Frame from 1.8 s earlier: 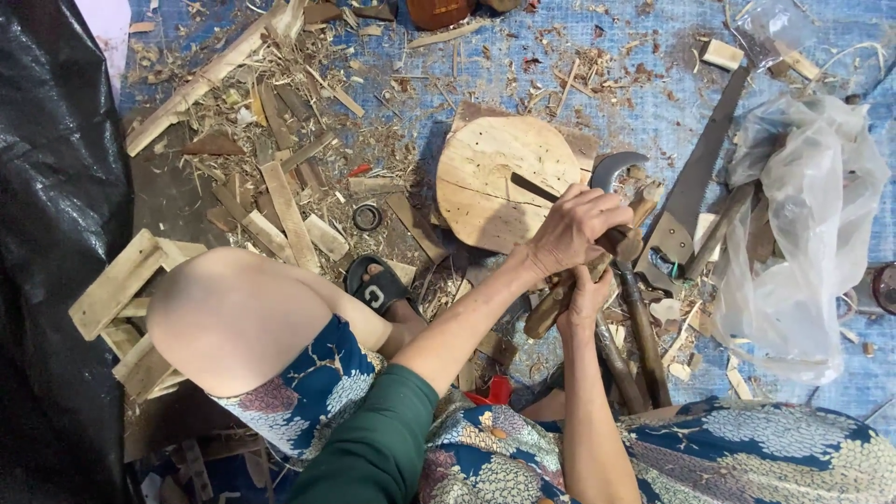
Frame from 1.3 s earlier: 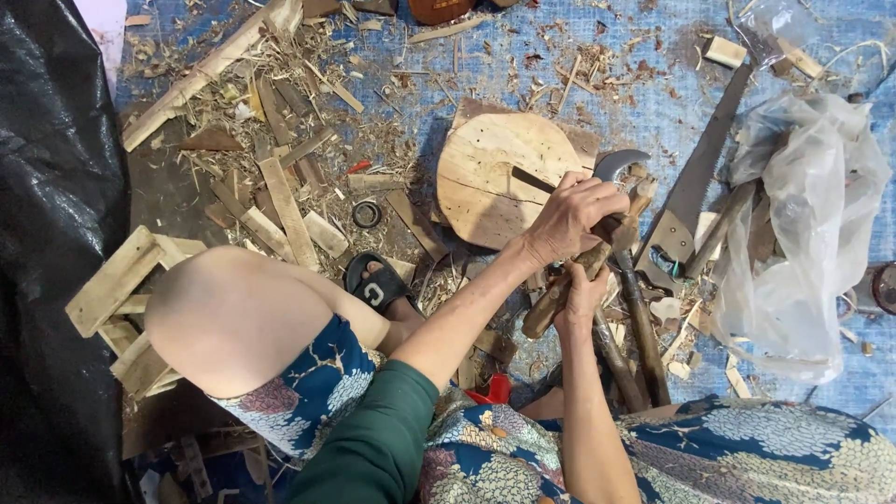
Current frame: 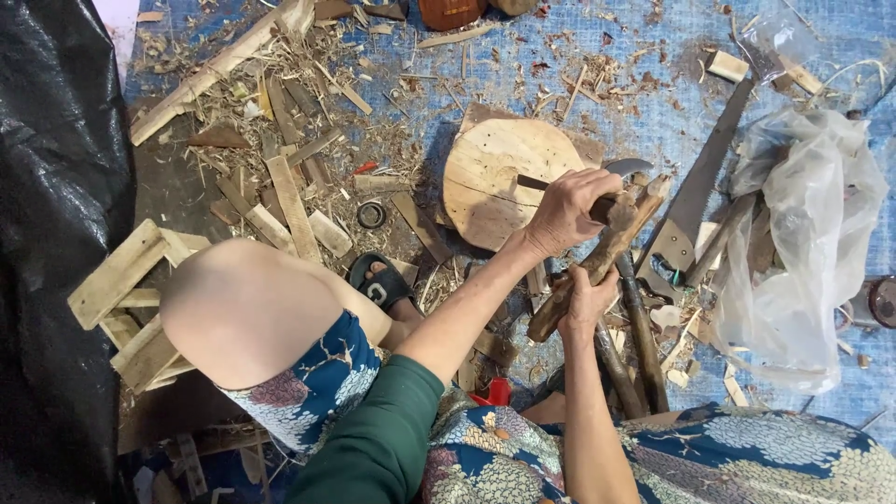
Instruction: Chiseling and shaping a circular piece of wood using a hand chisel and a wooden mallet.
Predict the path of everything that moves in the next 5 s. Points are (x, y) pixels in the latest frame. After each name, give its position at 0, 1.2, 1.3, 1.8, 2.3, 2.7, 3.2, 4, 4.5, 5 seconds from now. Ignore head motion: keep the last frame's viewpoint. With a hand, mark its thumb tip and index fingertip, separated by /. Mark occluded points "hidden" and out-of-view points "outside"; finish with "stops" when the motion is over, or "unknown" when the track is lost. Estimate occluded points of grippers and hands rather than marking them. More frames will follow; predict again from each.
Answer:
wooden-handled metal chisel: (574, 199) (579, 174) (576, 177) (570, 179) (562, 171) (558, 171) (552, 173) (569, 206) (559, 205) (435, 153)
wooden stick mallet: (596, 262) (727, 185) (649, 188) (748, 242) (630, 182) (635, 191) (734, 211) (546, 237) stops
left hand: (611, 211)/(622, 196) (620, 170)/(610, 170) (620, 169)/(606, 178) (612, 180)/(599, 176) (601, 170)/(592, 167) (594, 169)/(590, 161) (600, 167)/(587, 163) (608, 221)/(610, 209) (601, 214)/(603, 213) (429, 105)/(418, 121)
right hand: (566, 269)/(596, 259) (633, 245)/(679, 231) (604, 255)/(679, 197) (650, 275)/(795, 264) (591, 248)/(667, 186) (592, 253)/(663, 193) (628, 251)/(753, 243) (536, 277)/(558, 243) (536, 277)/(561, 245) (536, 278)/(563, 233)

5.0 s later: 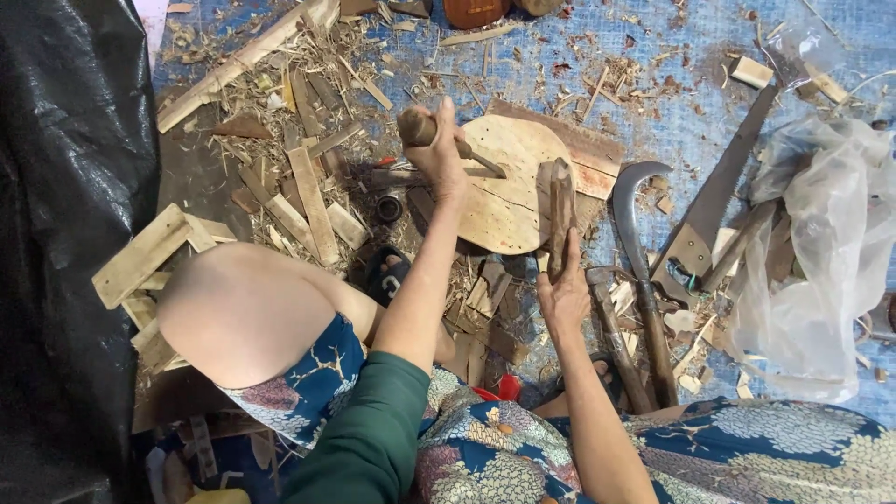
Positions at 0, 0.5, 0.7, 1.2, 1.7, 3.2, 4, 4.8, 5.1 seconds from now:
wooden-handled metal chisel: (448, 146) (443, 144) (441, 147) (436, 146) (429, 187) (497, 130) (512, 132) (505, 127) (485, 131)
wooden stick mallet: (559, 238) (559, 239) (560, 239) (559, 238) (560, 237) (573, 251) (562, 108) (617, 126) (587, 236)
left hand: (444, 97)/(432, 113) (441, 92)/(423, 106) (425, 100)/(421, 115) (414, 97)/(414, 111) (412, 133)/(399, 145) (518, 96)/(509, 93) (537, 122)/(523, 108) (528, 104)/(520, 106) (484, 91)/(486, 102)
right hand: (544, 276)/(574, 231) (543, 277)/(574, 231) (542, 277)/(573, 232) (543, 279)/(574, 231) (541, 279)/(576, 231) (550, 278)/(595, 235) (559, 140)/(534, 64) (589, 192)/(652, 107) (569, 266)/(609, 216)

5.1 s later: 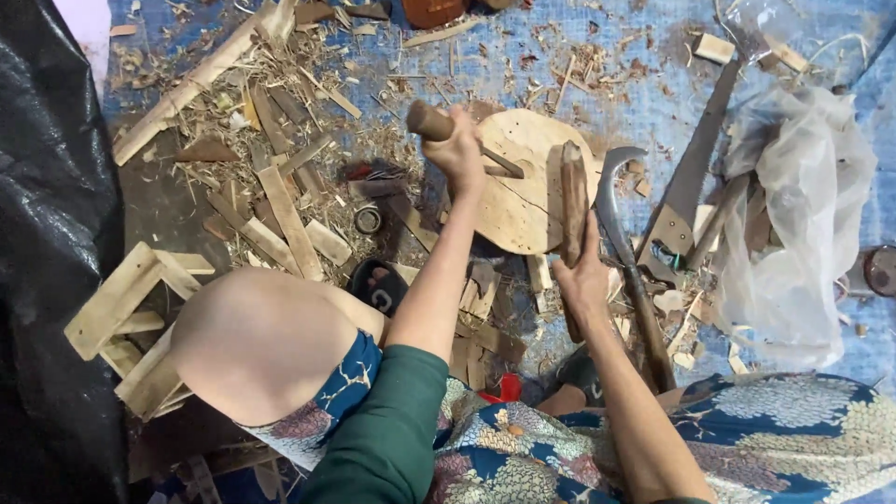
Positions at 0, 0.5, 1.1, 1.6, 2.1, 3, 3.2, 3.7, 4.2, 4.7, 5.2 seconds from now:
wooden-handled metal chisel: (462, 141) (445, 172) (578, 236) (567, 226) (447, 156) (438, 177) (448, 191) (507, 160) (593, 240) (591, 222) (581, 179)
wooden stick mallet: (574, 235) (572, 239) (564, 239) (565, 242) (573, 245) (584, 240) (589, 236) (607, 231) (613, 235) (605, 241) (774, 280)
left hand: (458, 102)/(461, 113) (405, 140)/(410, 160) (620, 241)/(609, 244) (605, 232)/(603, 231) (454, 159)/(452, 149) (447, 183)/(437, 173) (452, 203)/(446, 193) (532, 142)/(521, 133) (620, 267)/(628, 249) (636, 223)/(618, 230) (621, 182)/(604, 177)
right hand: (559, 266)/(594, 213) (551, 266)/(585, 217) (548, 266)/(550, 267) (545, 261)/(562, 255) (550, 257)/(575, 240) (560, 251)/(591, 230) (564, 249)/(596, 225) (583, 241)/(615, 223) (581, 244)/(614, 232) (574, 242)/(606, 235) (692, 280)/(839, 305)

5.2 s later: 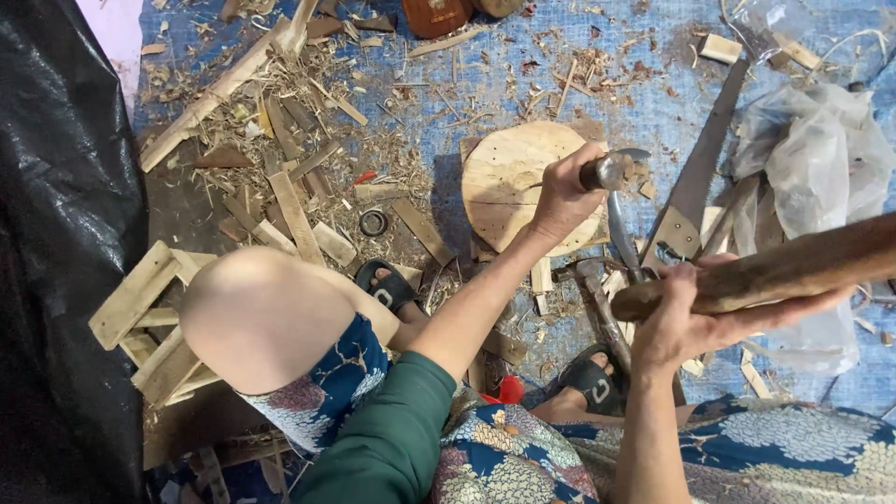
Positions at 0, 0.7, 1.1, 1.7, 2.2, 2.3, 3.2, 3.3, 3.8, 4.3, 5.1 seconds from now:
wooden-handled metal chisel: (580, 176) (580, 181) (577, 189) (584, 218) (580, 230) (582, 227) (569, 191) (566, 191) (566, 198) (564, 209) (429, 157)
wooden stick mallet: (770, 273) (699, 190) (639, 198) (579, 230) (568, 232) (569, 233) (698, 231) (753, 265) (663, 226) (572, 240) (560, 241)
left hand: (621, 179)/(603, 174) (610, 184)/(602, 178) (594, 190)/(597, 188) (614, 222)/(612, 216) (616, 227)/(601, 239) (618, 218)/(603, 229) (588, 189)/(589, 189) (592, 190)/(590, 188) (587, 201)/(585, 194) (592, 212)/(589, 208) (435, 117)/(434, 133)
right hand: (689, 275)/(834, 297) (636, 265)/(696, 215) (608, 268)/(666, 196) (554, 258)/(583, 226) (554, 261)/(578, 246) (554, 261)/(577, 250) (628, 272)/(704, 254) (625, 271)/(656, 264) (608, 275)/(692, 243) (551, 268)/(581, 245) (543, 272)/(574, 224)

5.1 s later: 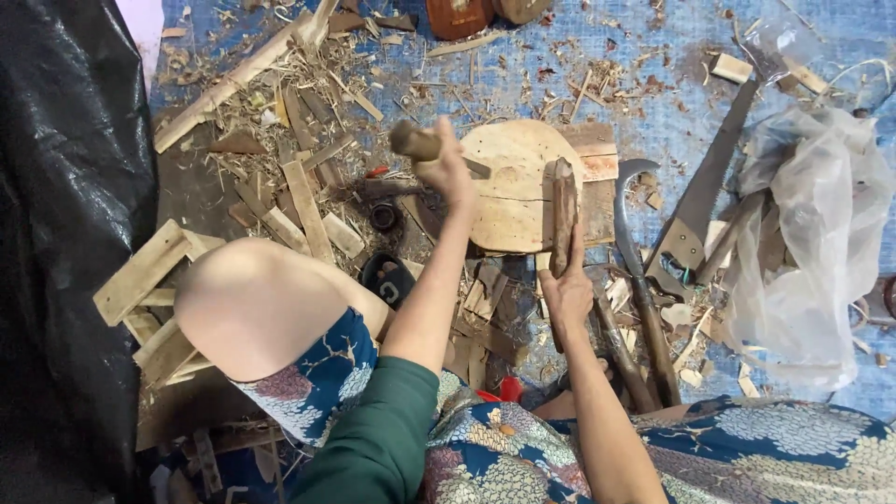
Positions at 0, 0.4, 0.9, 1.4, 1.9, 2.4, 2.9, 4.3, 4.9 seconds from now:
wooden-handled metal chisel: (438, 154) (445, 154) (455, 147) (446, 156) (458, 163) (477, 158) (483, 162) (445, 174) (450, 167)
wooden stick mallet: (563, 245) (561, 246) (563, 246) (563, 246) (566, 245) (534, 145) (531, 147) (593, 233) (594, 235)
left hand: (447, 115)/(445, 130) (458, 119)/(447, 121) (475, 112)/(453, 106) (434, 114)/(432, 134) (462, 125)/(463, 138) (503, 141)/(486, 128) (513, 150)/(493, 132) (414, 140)/(412, 153) (426, 129)/(401, 145)
right hand: (544, 275)/(578, 228) (543, 274)/(577, 226) (545, 275)/(581, 226) (545, 275)/(580, 227) (549, 270)/(578, 217) (529, 156)/(489, 112) (530, 158)/(481, 108) (565, 255)/(609, 208) (564, 254)/(609, 208)

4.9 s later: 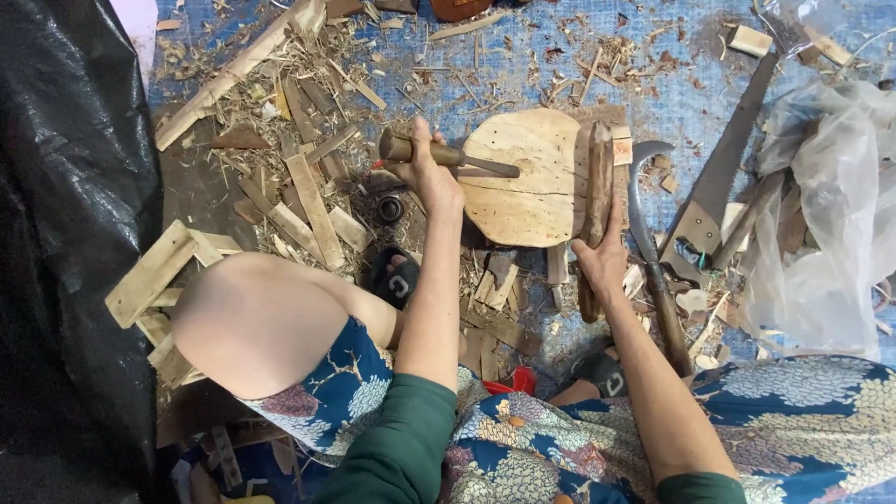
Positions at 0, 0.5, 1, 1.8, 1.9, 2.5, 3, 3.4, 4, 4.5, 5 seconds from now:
wooden-handled metal chisel: (445, 157) (451, 151) (447, 168) (449, 163) (449, 163) (448, 161) (450, 160) (457, 161) (458, 153) (480, 159) (449, 170)
wooden stick mallet: (596, 221) (596, 220) (595, 221) (594, 220) (594, 220) (593, 219) (593, 219) (583, 185) (490, 119) (532, 159) (600, 207)
left hand: (419, 118)/(394, 137) (436, 110)/(411, 110) (395, 121)/(387, 142) (415, 118)/(417, 138) (416, 119)/(418, 138) (433, 122)/(434, 141) (433, 123)/(435, 140) (453, 123)/(455, 137) (472, 143)/(463, 148) (504, 142)/(496, 135) (423, 133)/(424, 144)
right hand: (566, 242)/(611, 193) (565, 241)/(613, 192) (568, 239)/(616, 192) (566, 239)/(614, 192) (565, 239)/(614, 192) (566, 239)/(612, 191) (564, 239)/(611, 192) (565, 225)/(596, 148) (500, 150)/(451, 98) (511, 157)/(459, 120) (576, 234)/(615, 170)

